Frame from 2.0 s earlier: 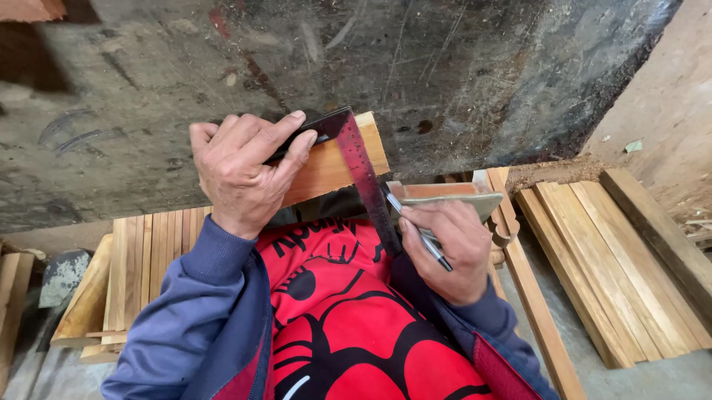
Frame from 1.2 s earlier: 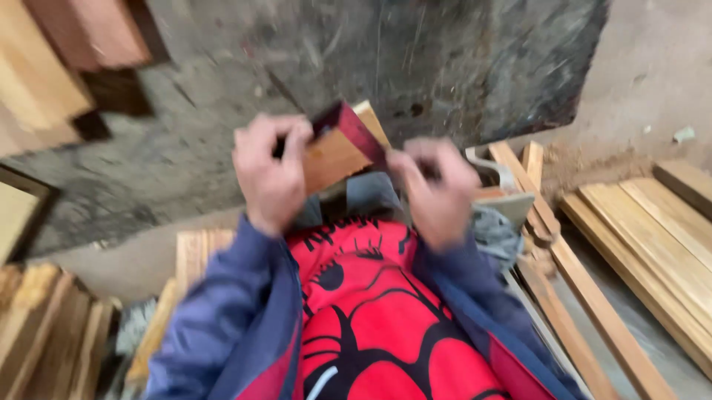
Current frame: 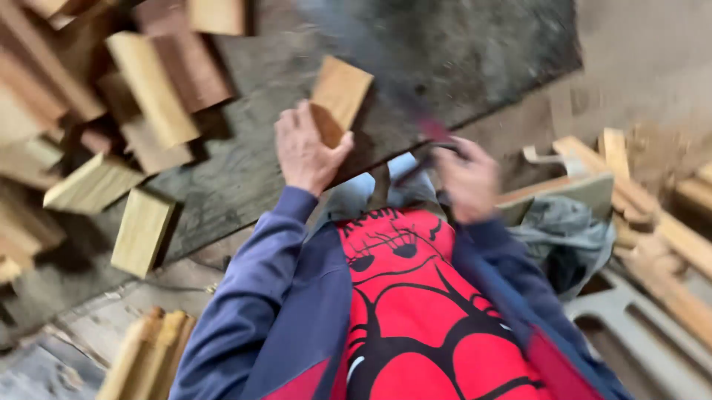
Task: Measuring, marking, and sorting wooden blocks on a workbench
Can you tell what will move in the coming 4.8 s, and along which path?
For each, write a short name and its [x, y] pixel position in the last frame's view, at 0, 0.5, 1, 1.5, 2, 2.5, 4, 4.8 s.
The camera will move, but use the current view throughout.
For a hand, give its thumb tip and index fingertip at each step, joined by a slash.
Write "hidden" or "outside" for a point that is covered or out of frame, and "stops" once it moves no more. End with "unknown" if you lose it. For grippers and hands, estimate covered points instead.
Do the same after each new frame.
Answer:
metal try square: [395, 98] [317, 76] [319, 71] [324, 73] [326, 70] [316, 62] [315, 68] [326, 74]
ballpoint pen: hidden [394, 126] [403, 119] [404, 118] [405, 117] hidden [361, 75] [388, 82]
orange-tan wooden block: [335, 102] [350, 115] [346, 111] [347, 110] [348, 108] [344, 105] [315, 121] [321, 123]
left hand: [348, 141]/[305, 103] [384, 135]/[342, 88] [375, 128]/[363, 95] [375, 129]/[364, 94] [374, 127]/[365, 94] [374, 123]/[361, 89] [359, 119]/[345, 85] [363, 120]/[347, 84]
right hand: [439, 151]/[442, 138] [370, 122]/[369, 114] [383, 110]/[377, 109] [383, 109]/[378, 106] [384, 108]/[378, 105] [419, 92]/[401, 94] [345, 78]/[343, 74] [367, 83]/[370, 81]

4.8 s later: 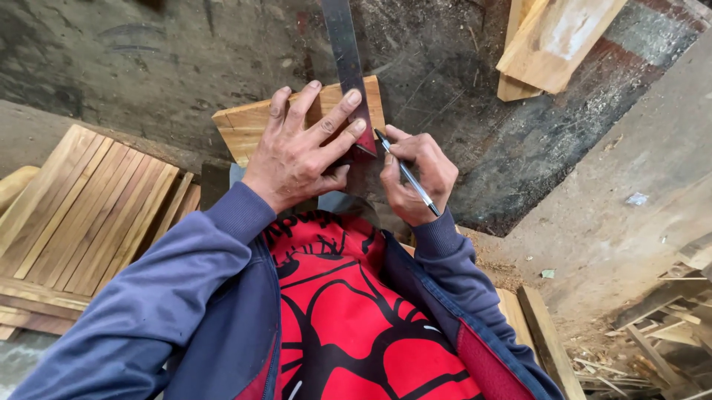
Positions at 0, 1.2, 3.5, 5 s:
metal try square: [348, 69] [453, 87] [453, 87] outside
ballpoint pen: [406, 173] [465, 194] hidden [464, 56]
orange-tan wooden block: [300, 124] [277, 135] hidden hidden
left hand: [345, 160]/[365, 122] [250, 194]/[207, 115] unknown
right hand: [387, 151]/[391, 152] [432, 179]/[454, 198] [622, 178]/[686, 218] [433, 33]/[456, 49]

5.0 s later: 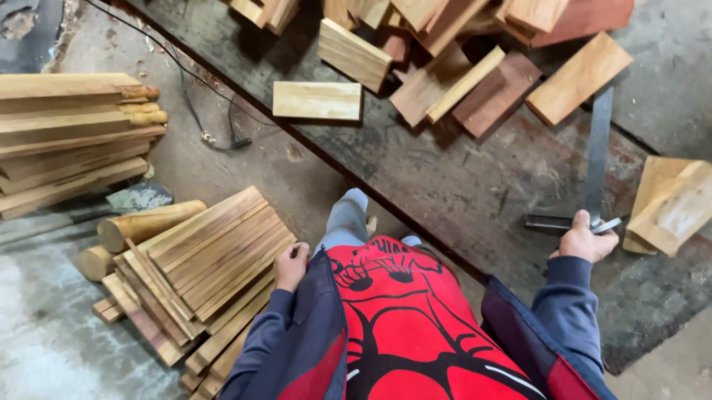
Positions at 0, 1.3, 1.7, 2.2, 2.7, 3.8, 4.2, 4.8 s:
metal try square: [597, 167] [587, 150] stops
ballpoint pen: [605, 227] [344, 24] [397, 66] hidden hidden hidden [492, 218] [510, 212]
light wooden block: hidden [321, 73] [360, 94] [423, 124] [517, 195] [478, 207] [481, 188] [475, 198]
left hand: [305, 246]/[306, 248] [272, 56]/[297, 78] [328, 81]/[324, 89] [385, 154]/[419, 106] [457, 285]/[493, 228] [447, 236]/[480, 202] [420, 234]/[428, 205] [488, 220]/[460, 144]
right hand: [586, 210]/[599, 222] [318, 13]/[320, 25] [385, 38]/[386, 43] [436, 133]/[425, 127] [551, 181]/[545, 167] [505, 238]/[502, 231] [491, 222]/[504, 200] [478, 206]/[472, 212]

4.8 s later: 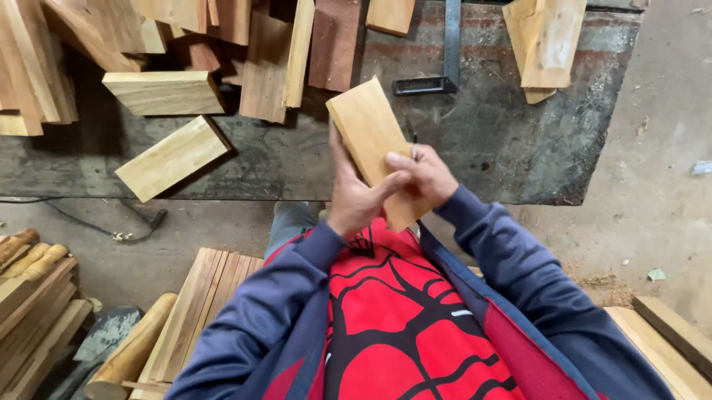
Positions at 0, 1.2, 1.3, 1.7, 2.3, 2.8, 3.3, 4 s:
ballpoint pen: [415, 144] [401, 146] [403, 149] [305, 127] [83, 75] [175, 163] [174, 189] [158, 159]
light wooden block: [378, 150] [385, 132] stops
wooden block with pen lines: outside outside outside outside [98, 208] [157, 186] [151, 190] [141, 167]
left hand: [397, 176]/[324, 117] outside outside outside outside/[24, 248] [10, 193]/[82, 213] [6, 177]/[84, 225] outside
right hand: [385, 159]/[384, 166] [380, 161]/[392, 116] [374, 155]/[396, 114] [280, 179]/[264, 134] [83, 69]/[38, 39] [136, 164]/[151, 137] [137, 185]/[154, 145] [134, 149]/[116, 86]

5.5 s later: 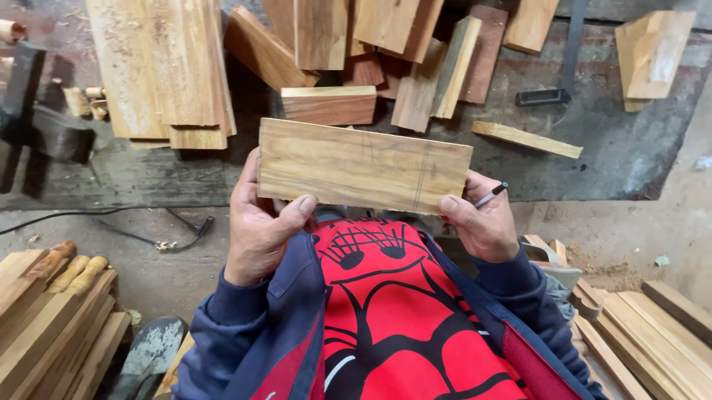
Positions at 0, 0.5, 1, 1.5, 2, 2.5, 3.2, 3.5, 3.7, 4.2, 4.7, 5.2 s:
ballpoint pen: [487, 197] [507, 200] [525, 198] [532, 194] [488, 197] [530, 200] [575, 204] [574, 186] [588, 179] [589, 154] [540, 159] [478, 165]
wooden block with pen lines: [363, 167] [388, 158] [418, 157] [435, 152] [435, 115] [450, 129] [497, 190] [506, 164] [513, 159] stops
left hand: [311, 199]/[290, 153] [352, 179]/[333, 144] [397, 179]/[375, 133] [408, 159]/[384, 114] [466, 188]/[424, 113] [442, 125]/[460, 152] [467, 160]/[466, 164] [506, 164]/[482, 142] [508, 160]/[489, 142] [486, 150]/[514, 131] [537, 167]/[520, 129] [148, 109]/[77, 130]
right hand: [439, 197]/[430, 183] [448, 202]/[454, 168] [476, 200]/[488, 172] [485, 191]/[499, 158] [457, 190]/[454, 195] [449, 242]/[465, 218] [555, 197]/[567, 189] [562, 175]/[570, 172] [573, 166]/[592, 166] [569, 165]/[588, 149] [584, 182]/[628, 128] [573, 155]/[596, 134]

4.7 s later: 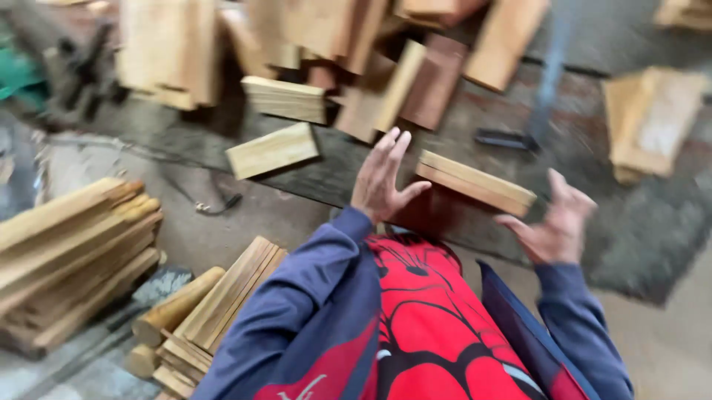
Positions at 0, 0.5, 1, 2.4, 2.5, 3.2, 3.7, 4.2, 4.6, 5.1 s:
ballpoint pen: [448, 182] [361, 162] [262, 139] [205, 165] [240, 159] [343, 190] hidden hidden hidden hidden
light wooden block: [139, 44] [139, 27] [106, 21] [150, 163] [180, 149] [299, 163] [179, 116] stops
pale wooden block: hidden hidden outside outside outside [10, 33] [179, 100] [117, 62] [136, 26] [97, 81]
left hand: [428, 184]/[407, 138] [131, 58]/[81, 60] [96, 58]/[74, 47] [91, 110]/[69, 88] [76, 84]/[49, 76] [57, 75]/[55, 69] [194, 149]/[208, 111] [149, 67]/[148, 36] [197, 106]/[189, 48] [159, 90]/[193, 71]
right hand: [497, 222]/[554, 173] [445, 172]/[467, 154] [247, 123]/[245, 124] [184, 174]/[194, 182] [221, 165]/[226, 171] [320, 187]/[332, 186] [239, 119]/[262, 126] [212, 101]/[215, 88] [232, 83]/[225, 99] [242, 108]/[245, 112]

